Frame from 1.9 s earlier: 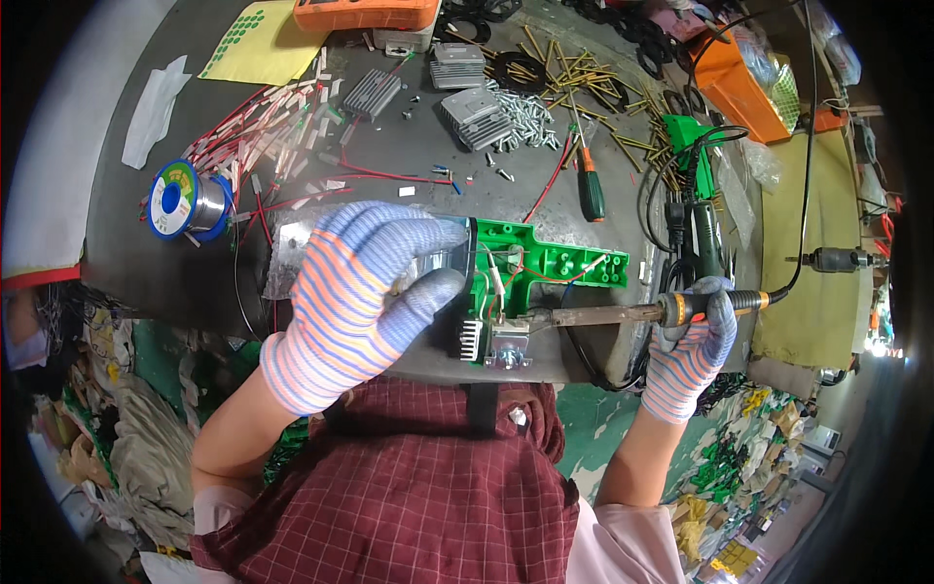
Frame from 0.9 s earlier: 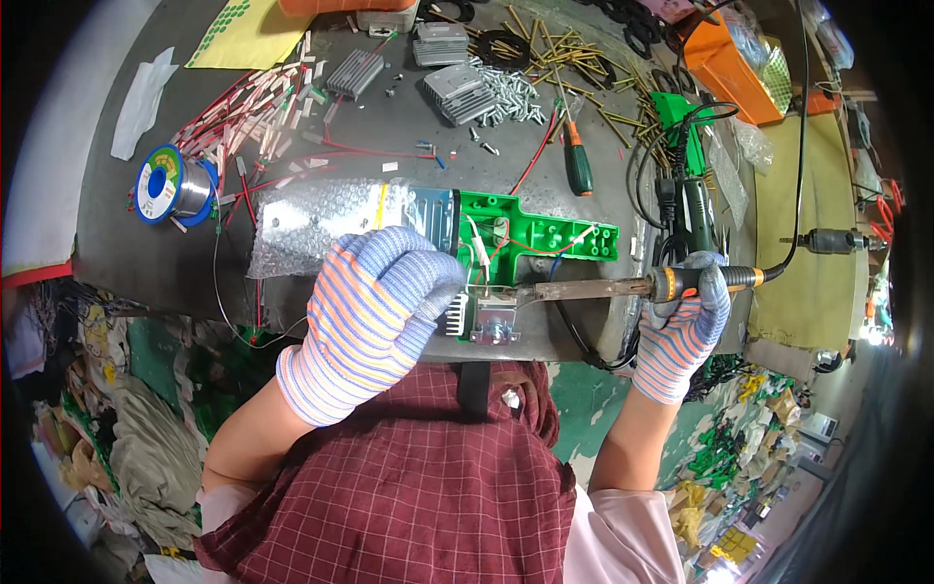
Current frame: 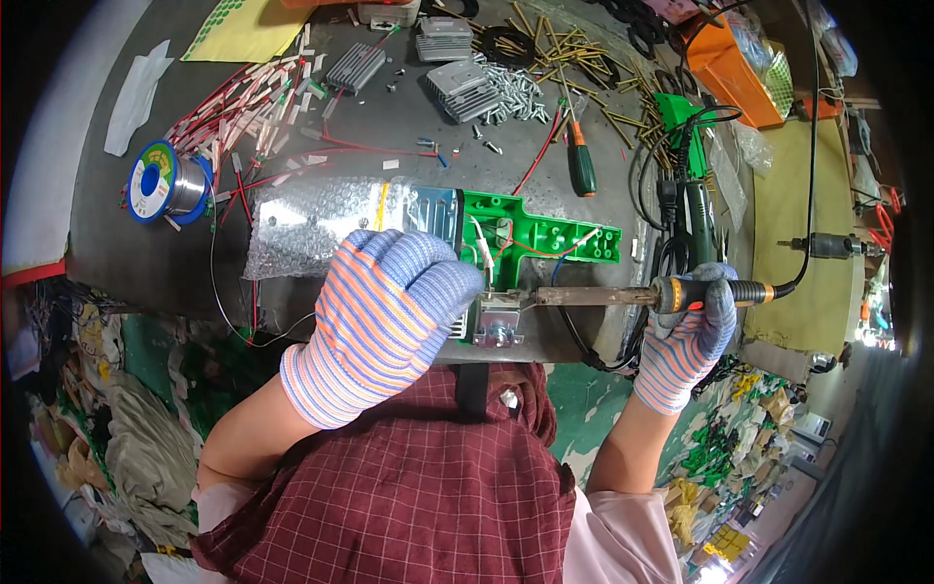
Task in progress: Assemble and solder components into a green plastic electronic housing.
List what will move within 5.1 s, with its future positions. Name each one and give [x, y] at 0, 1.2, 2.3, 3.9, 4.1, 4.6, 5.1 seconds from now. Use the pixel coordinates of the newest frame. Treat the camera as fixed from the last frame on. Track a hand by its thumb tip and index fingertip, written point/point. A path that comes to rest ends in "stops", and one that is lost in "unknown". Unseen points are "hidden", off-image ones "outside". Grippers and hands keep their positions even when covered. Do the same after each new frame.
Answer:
soldering iron with black and yellow handle: [663, 295] [666, 299] [677, 303] [692, 285] [768, 193] outside [535, 11]
black power cord: [625, 350] [625, 350] [642, 325] [644, 317] [653, 293] [644, 306] [658, 263]
left hand: [455, 303]/[463, 279] [583, 217]/[579, 211] [512, 275]/[536, 255] [510, 276]/[533, 254] [513, 281]/[537, 253] [508, 299]/[543, 266] [497, 274]/[519, 252]
right hand: [722, 291]/[716, 276] [722, 290]/[713, 277] [733, 303]/[727, 285] [758, 273]/[743, 260] [815, 235]/[808, 208] outside [552, 322]/[559, 280]

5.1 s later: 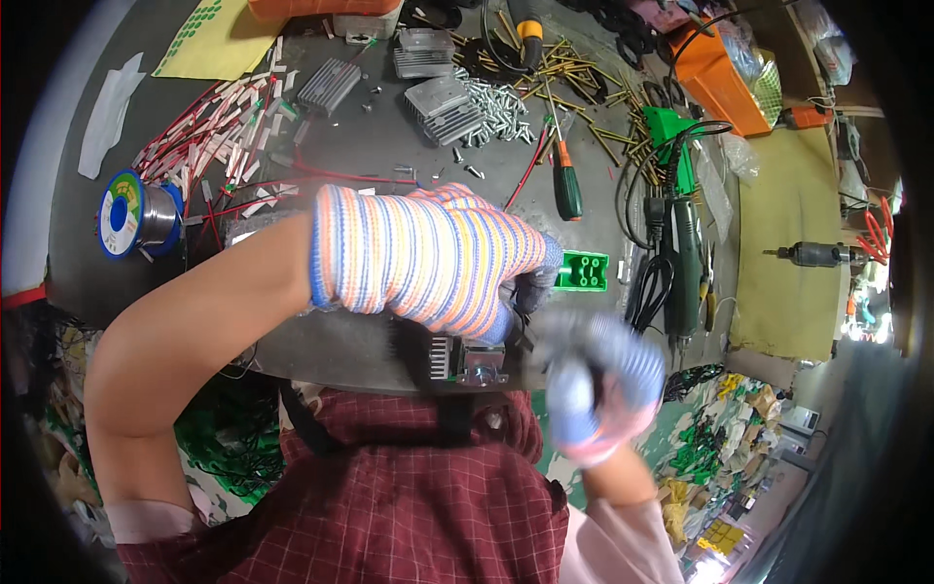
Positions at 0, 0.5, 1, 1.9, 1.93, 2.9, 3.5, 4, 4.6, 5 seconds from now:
green housing base with bubble-wrapped metal plate: [581, 272] [581, 272] [581, 272] [581, 272] [581, 272] [442, 252] [450, 256] stops
black power cord: [649, 292] [650, 313] [652, 319] [653, 302] [653, 302] [653, 302] [653, 302] [653, 302] [659, 346] [660, 341]
left hand: [484, 310]/[507, 286] [479, 306]/[506, 297] [488, 305]/[512, 295] [478, 391]/[465, 356] [478, 390]/[465, 357] [474, 382]/[473, 371] [461, 369]/[468, 373] [478, 389]/[466, 373] [456, 377]/[488, 340] [449, 375]/[486, 334]
right hand: [541, 360]/[550, 321] [485, 402]/[502, 366] [484, 396]/[489, 371] [502, 288]/[518, 261] [503, 290]/[518, 264] [467, 271]/[482, 240] [491, 296]/[505, 274] [518, 318]/[534, 287] [507, 326]/[523, 304] [504, 334]/[509, 313]

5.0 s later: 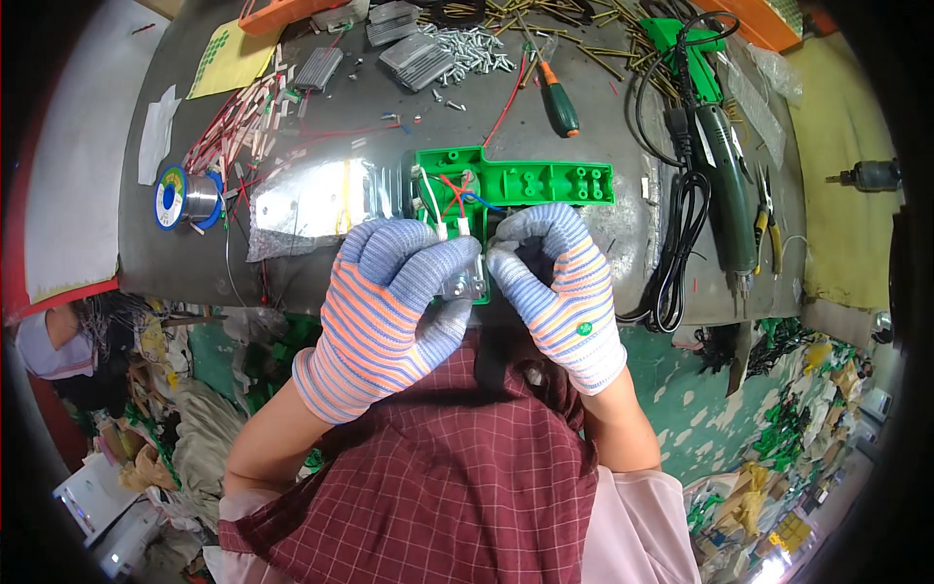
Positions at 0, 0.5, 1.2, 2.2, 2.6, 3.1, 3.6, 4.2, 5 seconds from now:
green housing base with bubble-wrapped metal plate: [438, 181] [438, 181] [438, 181] [438, 188] [443, 177] [455, 172] [445, 180] [457, 178] [441, 180]
metal thermostat with white ribbed knob: [464, 280] [472, 282] [466, 280] [456, 262] hidden hidden hidden hidden hidden
black power cord: [677, 248] [679, 242] [671, 247] [684, 182] [695, 148] [708, 187] [695, 182] stops
left hand: [448, 303]/[465, 249] [449, 307]/[471, 248] [460, 302]/[461, 249] [447, 306]/[470, 254] [455, 291]/[469, 242] [470, 310]/[465, 256] [463, 308]/[458, 244] [470, 303]/[459, 242] [477, 301]/[455, 241]
right hand: [503, 258]/[507, 235] [504, 245]/[505, 231] [505, 247]/[509, 234] [628, 237]/[639, 210] [628, 223]/[625, 198] [597, 240]/[580, 206] [690, 80]/[683, 71] [734, 86]/[737, 62] [710, 71]/[711, 45]

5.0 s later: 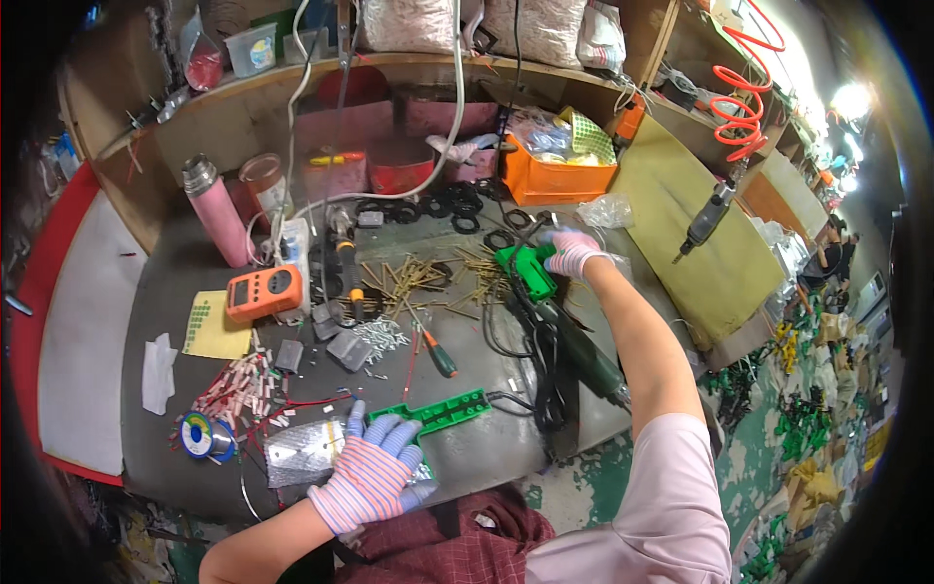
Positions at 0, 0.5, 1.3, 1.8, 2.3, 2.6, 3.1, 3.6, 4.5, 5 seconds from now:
green housing base with bubble-wrapped metal plate: [387, 423] [391, 430] [398, 424] [382, 423] [386, 425] [385, 425] [385, 427] [370, 429] [376, 427] [362, 433]
green plastic housing cover: [528, 269] [592, 244] [571, 381] [459, 436] [444, 438] [451, 430] [440, 438] [426, 437] [423, 431] [414, 431]
left hand: [430, 489]/[405, 458] [435, 498]/[408, 468] [429, 494]/[411, 466] [433, 482]/[433, 449] [419, 493]/[412, 464] [412, 486]/[409, 466] [412, 499]/[409, 469] [418, 500]/[388, 437] [419, 499]/[404, 439] [404, 486]/[409, 450]
right hand: [549, 265]/[547, 240] [614, 261]/[626, 235] [508, 368]/[511, 381] [442, 425]/[444, 397] [447, 431]/[448, 402] [441, 427]/[449, 394] [438, 432]/[440, 400] [451, 433]/[437, 397] [447, 425]/[431, 396] [461, 375]/[438, 335]

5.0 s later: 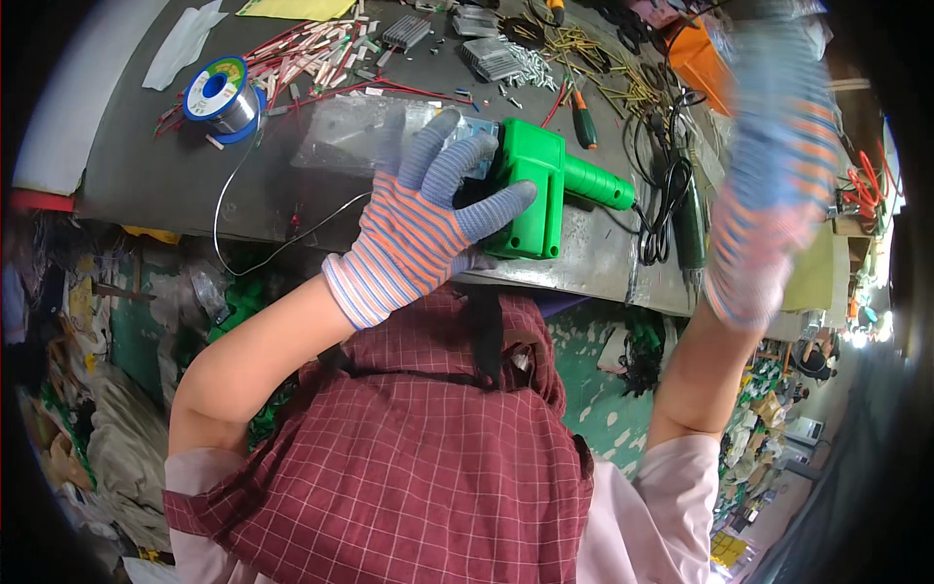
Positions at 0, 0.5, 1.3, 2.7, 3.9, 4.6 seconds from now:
green housing base with bubble-wrapped metal plate: [474, 150] [387, 137] [480, 139] [371, 177] [480, 179] [480, 179]
green plastic housing cover: [537, 180] [576, 185] [542, 183] [532, 264] [533, 205] [533, 205]
left hand: [473, 248]/[537, 196] [500, 235]/[529, 166] [507, 273]/[519, 220] [500, 196]/[494, 157] [433, 84]/[444, 68] [500, 296]/[501, 277]
right hand: [680, 139]/[658, 91] [427, 142]/[478, 67] [603, 112]/[591, 115] [513, 88]/[525, 22] [523, 109]/[514, 95] [576, 285]/[575, 269]

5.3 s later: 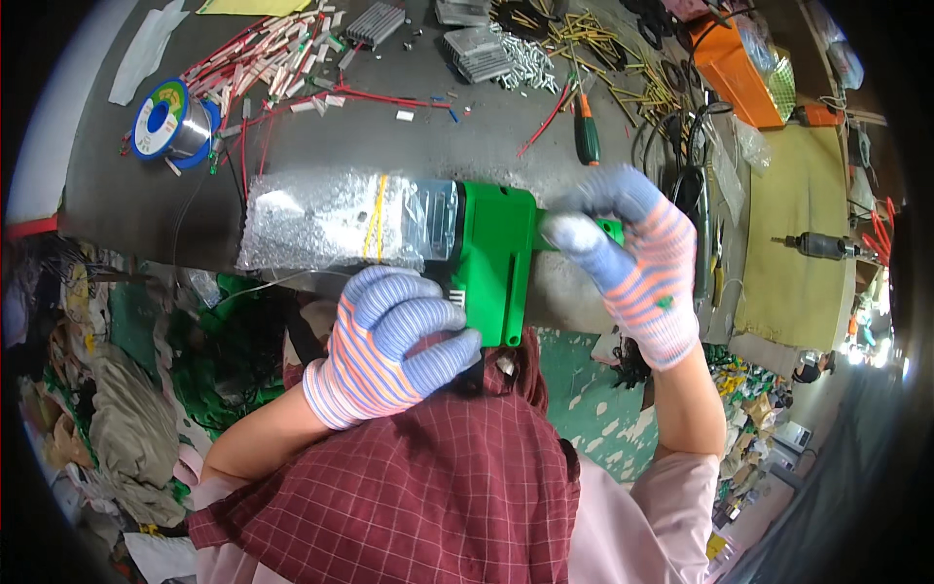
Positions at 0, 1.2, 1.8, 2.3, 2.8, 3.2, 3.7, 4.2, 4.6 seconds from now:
green housing base with bubble-wrapped metal plate: [442, 220] [442, 220] [442, 220] [442, 220] [433, 230] [357, 171] [356, 176] [424, 218] [424, 218]
green plastic housing cover: [501, 248] [501, 248] [501, 248] [501, 248] [502, 254] [491, 279] [490, 290] [487, 247] [487, 247]
left hand: [457, 354]/[472, 345] [494, 205]/[491, 179] [518, 91]/[519, 72] [533, 103]/[535, 84] [575, 176]/[575, 162] [584, 238]/[587, 222] [575, 251]/[594, 219] [580, 84]/[582, 67] [593, 65]/[587, 52]
right hand: [544, 227]/[556, 206] [550, 94]/[556, 80] [640, 112]/[630, 93] [609, 271]/[631, 249] [576, 262]/[600, 247] [575, 266]/[598, 256] [581, 276]/[603, 259] [642, 147]/[657, 130] [671, 180]/[686, 176]

